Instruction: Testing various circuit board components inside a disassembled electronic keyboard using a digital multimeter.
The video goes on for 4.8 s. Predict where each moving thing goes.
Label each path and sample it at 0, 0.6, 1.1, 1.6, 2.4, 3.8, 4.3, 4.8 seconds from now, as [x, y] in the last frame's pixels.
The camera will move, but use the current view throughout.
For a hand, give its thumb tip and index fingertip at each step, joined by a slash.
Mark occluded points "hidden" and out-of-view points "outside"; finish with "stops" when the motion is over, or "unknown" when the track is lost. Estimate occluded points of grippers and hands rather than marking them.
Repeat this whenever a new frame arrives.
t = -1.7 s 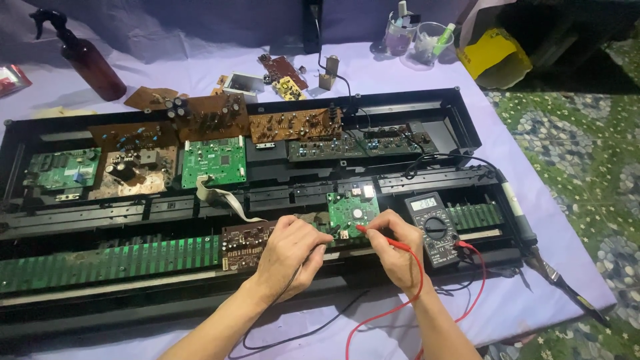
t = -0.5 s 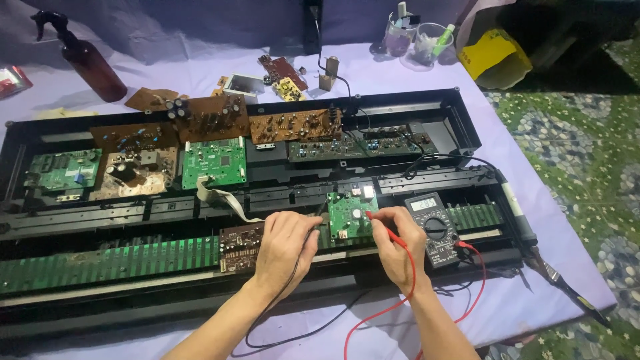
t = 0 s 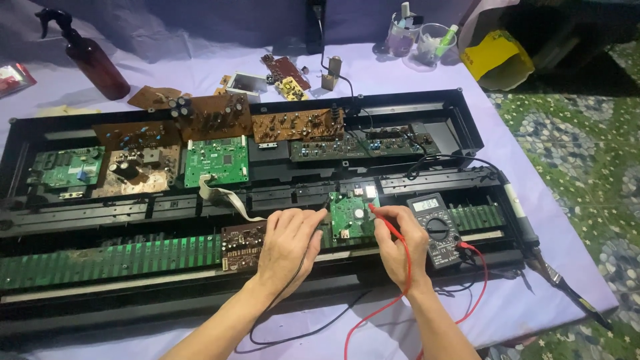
red multimeter probe: [384, 221] [386, 220] [384, 218] [379, 229] [371, 229] [372, 226] [381, 223] [379, 223]
left hand: [321, 230]/[326, 212] [320, 231]/[325, 215] [319, 230]/[325, 215] [316, 235]/[325, 224] [319, 237]/[327, 229] [319, 236]/[328, 228] [320, 234]/[329, 223] [323, 236]/[331, 223]
right hand: [378, 217]/[375, 212] [384, 216]/[378, 213] [379, 216]/[374, 211] [374, 224]/[367, 223] [363, 227]/[357, 222] [365, 226]/[359, 221] [374, 218]/[368, 213] [372, 219]/[368, 215]

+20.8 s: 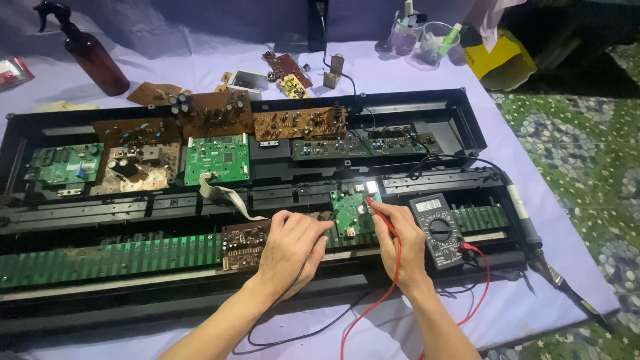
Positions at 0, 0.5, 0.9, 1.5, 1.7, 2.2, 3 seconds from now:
red multimeter probe: [383, 217] [378, 217] [375, 217] [375, 217] [376, 219] [389, 226] [381, 231]
right hand: [377, 214]/[371, 204] [372, 217]/[367, 206] [368, 218]/[363, 205] [368, 219]/[363, 207] [371, 219]/[366, 208] [386, 215]/[379, 223] [368, 221]/[367, 223]

